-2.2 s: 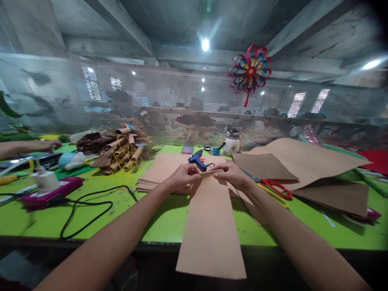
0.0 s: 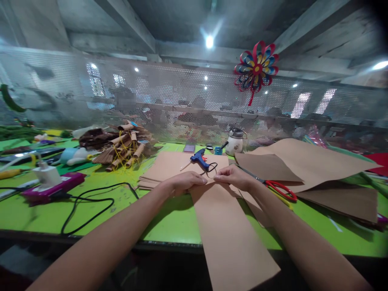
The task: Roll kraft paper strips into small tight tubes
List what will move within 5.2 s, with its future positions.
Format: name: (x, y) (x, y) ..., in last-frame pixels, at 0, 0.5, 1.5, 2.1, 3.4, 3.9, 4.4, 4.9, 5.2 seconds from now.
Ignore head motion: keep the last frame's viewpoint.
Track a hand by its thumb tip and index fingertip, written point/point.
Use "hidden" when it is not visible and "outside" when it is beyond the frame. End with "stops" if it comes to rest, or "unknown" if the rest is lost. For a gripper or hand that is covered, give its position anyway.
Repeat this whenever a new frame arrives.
tan kraft paper strip: (227, 230) (227, 228) (214, 224) (218, 224) (217, 219) (221, 215) (208, 225) (198, 225) (216, 237)
left hand: (210, 183)/(205, 188) (213, 180)/(207, 189) (204, 181)/(206, 182) (199, 180)/(201, 185) (200, 178)/(198, 182) (201, 175)/(199, 179) (211, 194)/(211, 196) (209, 176)/(210, 180) (214, 183)/(207, 191)
right hand: (217, 179)/(225, 184) (218, 176)/(227, 183) (215, 178)/(215, 184) (216, 178)/(218, 186) (222, 174)/(226, 181) (225, 164)/(226, 172) (227, 192)/(218, 186) (217, 186)/(215, 185) (214, 189)/(215, 191)

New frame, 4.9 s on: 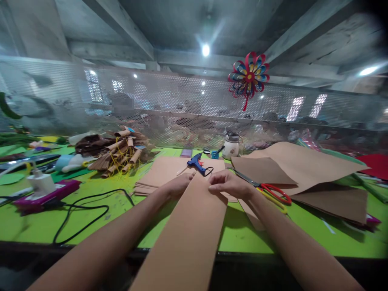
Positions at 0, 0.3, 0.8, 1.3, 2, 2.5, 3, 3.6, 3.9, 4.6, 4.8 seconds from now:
tan kraft paper strip: (193, 230) (210, 243) (205, 236) (203, 234) (211, 234) (209, 232) (199, 234) (210, 232) stops
left hand: (204, 181)/(206, 185) (208, 188)/(202, 196) (203, 189)/(197, 195) (199, 188)/(198, 194) (193, 187)/(194, 189) (196, 187)/(200, 188) (197, 191)/(200, 192) (198, 187)/(198, 189) (199, 187)/(199, 191) (201, 189)/(198, 194) (201, 190)/(201, 194)
right hand: (212, 191)/(210, 190) (209, 194)/(210, 196) (207, 190)/(205, 192) (206, 187)/(197, 186) (203, 191)/(195, 187) (204, 190)/(194, 184) (204, 191)/(195, 188) (205, 188)/(197, 186) (206, 186)/(198, 186) (207, 182)/(218, 190) (207, 185)/(217, 189)

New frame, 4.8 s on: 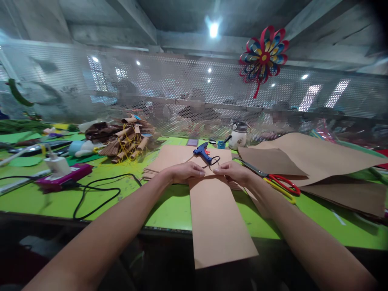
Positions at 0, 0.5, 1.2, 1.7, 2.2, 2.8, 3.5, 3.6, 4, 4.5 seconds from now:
tan kraft paper strip: (217, 218) (217, 221) (215, 221) (215, 219) (213, 220) (221, 209) (223, 212) (224, 215) (219, 220) (222, 215)
left hand: (208, 177)/(207, 180) (211, 177)/(208, 183) (213, 176)/(204, 181) (211, 175)/(202, 181) (213, 175)/(205, 182) (209, 176)/(202, 181) (210, 175)/(201, 181) (210, 177)/(200, 182) (209, 175)/(200, 181) (207, 171)/(201, 177)
right hand: (214, 172)/(224, 177) (215, 171)/(226, 177) (217, 173)/(229, 180) (222, 162)/(217, 171) (213, 177)/(220, 181) (221, 171)/(228, 176) (223, 173)/(231, 179) (219, 176)/(224, 182) (218, 175)/(224, 181) (220, 171)/(227, 176)

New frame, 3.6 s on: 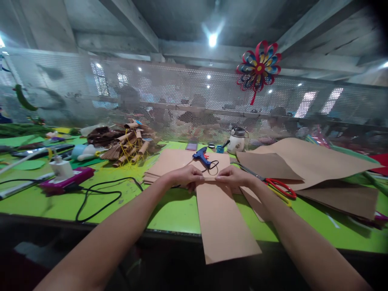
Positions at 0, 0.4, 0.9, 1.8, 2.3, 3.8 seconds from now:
tan kraft paper strip: (222, 217) (217, 222) (220, 217) (207, 215) (204, 221) (209, 206)
left hand: (209, 180)/(199, 186) (208, 179)/(199, 184) (206, 175)/(201, 181) (207, 178)/(203, 184) (205, 178)/(199, 184) (208, 165)/(212, 171)
right hand: (218, 180)/(223, 185) (216, 179)/(222, 185) (218, 175)/(226, 180) (210, 178)/(217, 184) (210, 179)/(218, 185) (217, 168)/(220, 177)

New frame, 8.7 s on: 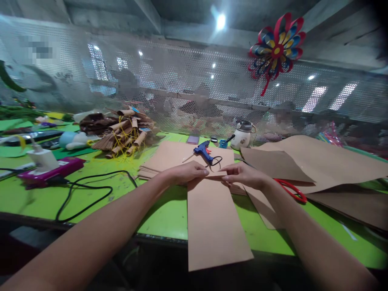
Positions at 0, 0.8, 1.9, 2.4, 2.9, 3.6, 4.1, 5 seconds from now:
tan kraft paper strip: (214, 217) (215, 214) (221, 216) (220, 214) (220, 216) (229, 216) (226, 213) (226, 216)
left hand: (212, 173)/(199, 180) (213, 173)/(198, 177) (214, 175)/(208, 181) (214, 174)/(210, 179) (213, 174)/(211, 180) (217, 177)/(214, 184) (217, 175)/(211, 181) (216, 175)/(214, 179)
right hand: (225, 179)/(218, 178) (223, 174)/(217, 173) (225, 175)/(227, 175) (225, 168)/(226, 174) (222, 168)/(227, 177) (222, 166)/(228, 174) (222, 166)/(230, 175) (219, 176)/(215, 173)

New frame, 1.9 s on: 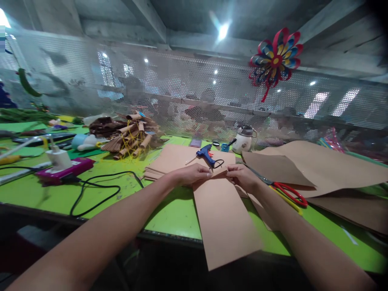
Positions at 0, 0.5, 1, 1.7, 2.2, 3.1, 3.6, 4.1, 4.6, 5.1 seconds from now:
tan kraft paper strip: (222, 216) (222, 213) (222, 216) (231, 216) (228, 213) (227, 216) (225, 215) (233, 208) (233, 206) (230, 202)
left hand: (217, 176)/(211, 182) (216, 175)/(213, 181) (215, 176)/(213, 181) (219, 178)/(216, 185) (219, 176)/(213, 182) (218, 176)/(216, 181) (218, 177)/(210, 183) (218, 176)/(208, 182) (215, 175)/(210, 180) (212, 165)/(211, 173)
right hand: (226, 177)/(228, 177) (227, 170)/(228, 175) (224, 170)/(228, 179) (224, 168)/(230, 176) (224, 168)/(231, 177) (222, 177)/(218, 175) (221, 173)/(221, 176) (227, 167)/(228, 171) (228, 168)/(228, 171) (231, 166)/(228, 169)

